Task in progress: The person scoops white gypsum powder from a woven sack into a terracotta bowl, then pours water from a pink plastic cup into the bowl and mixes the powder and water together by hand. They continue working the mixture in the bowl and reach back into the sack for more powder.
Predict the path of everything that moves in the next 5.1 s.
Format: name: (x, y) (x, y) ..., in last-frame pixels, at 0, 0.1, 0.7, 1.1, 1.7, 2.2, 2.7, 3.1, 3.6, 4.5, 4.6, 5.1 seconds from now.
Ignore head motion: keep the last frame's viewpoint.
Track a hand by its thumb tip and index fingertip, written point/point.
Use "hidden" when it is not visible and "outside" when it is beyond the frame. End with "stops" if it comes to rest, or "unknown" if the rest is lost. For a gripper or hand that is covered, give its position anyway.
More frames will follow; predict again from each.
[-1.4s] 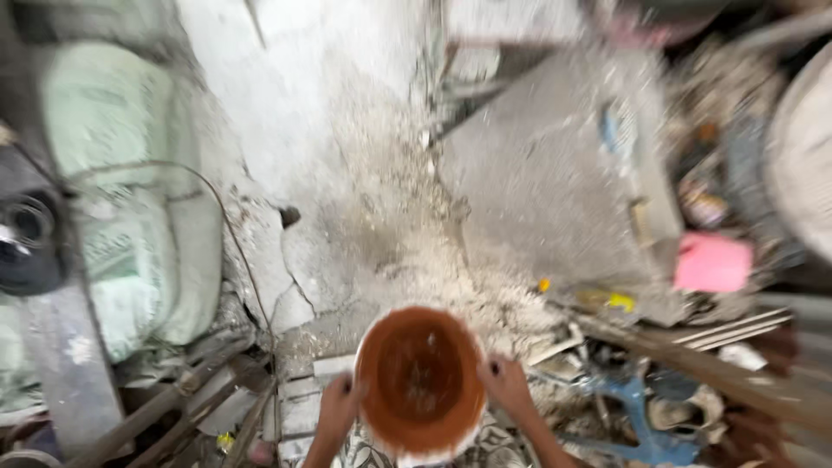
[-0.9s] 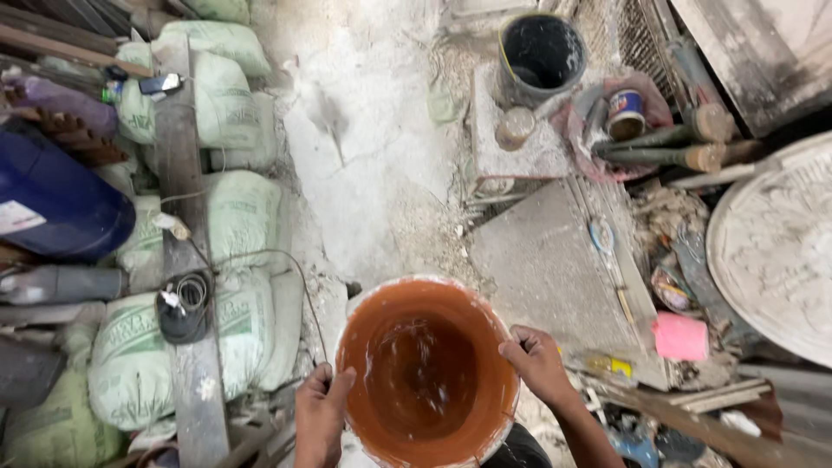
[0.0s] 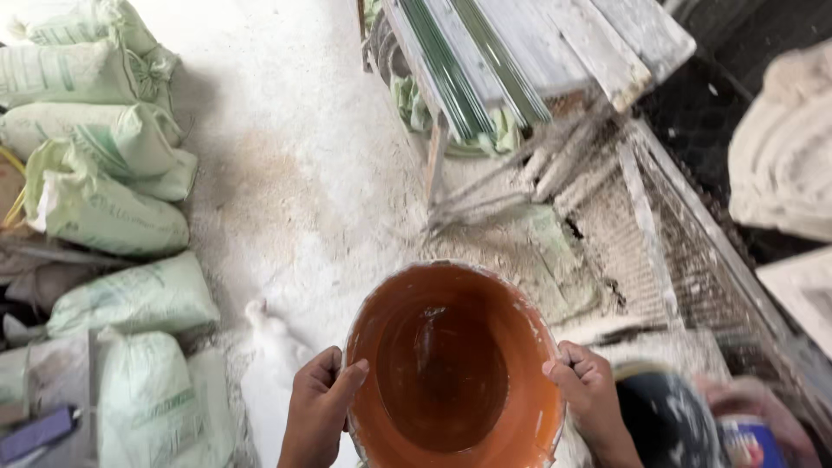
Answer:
terracotta bowl: (454, 368) (433, 291) outside outside outside outside outside outside outside outside stops
left hand: (359, 363)/(343, 387) (347, 284)/(330, 305) outside/(271, 2) outside outside outside outside outside outside outside outside outside
right hand: (550, 366)/(566, 383) (533, 306)/(550, 321) (414, 12)/(423, 15) outside outside outside outside outside outside outside outside outside

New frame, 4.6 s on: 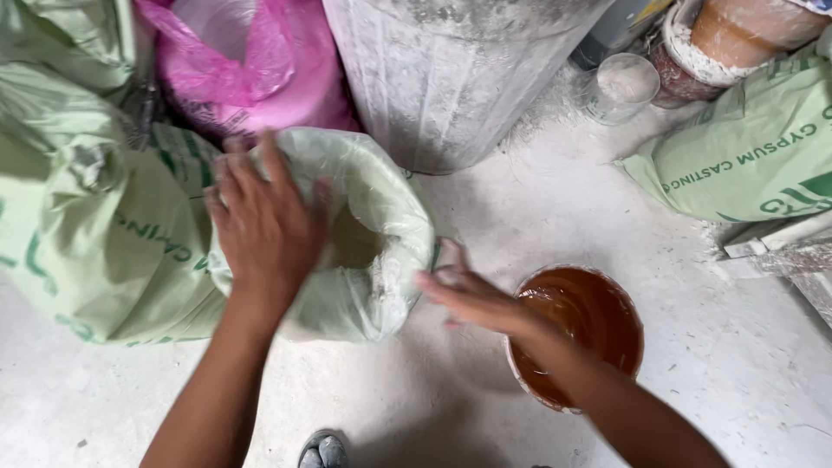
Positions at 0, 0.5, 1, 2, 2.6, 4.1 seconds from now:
small open green woven sack of gypsum powder: (331, 237) (385, 214) (455, 209) (416, 257) (421, 261) (431, 266)
left hand: (331, 189)/(280, 145) (312, 174)/(295, 158) (368, 206)/(351, 181) (319, 202)/(306, 210) (370, 252)/(383, 245) (387, 235)/(378, 218)
right hand: (430, 276)/(459, 243) (499, 157)/(510, 141) (605, 155)/(625, 127) (534, 190)/(528, 188) (484, 197)/(478, 210) (477, 275)/(477, 251)

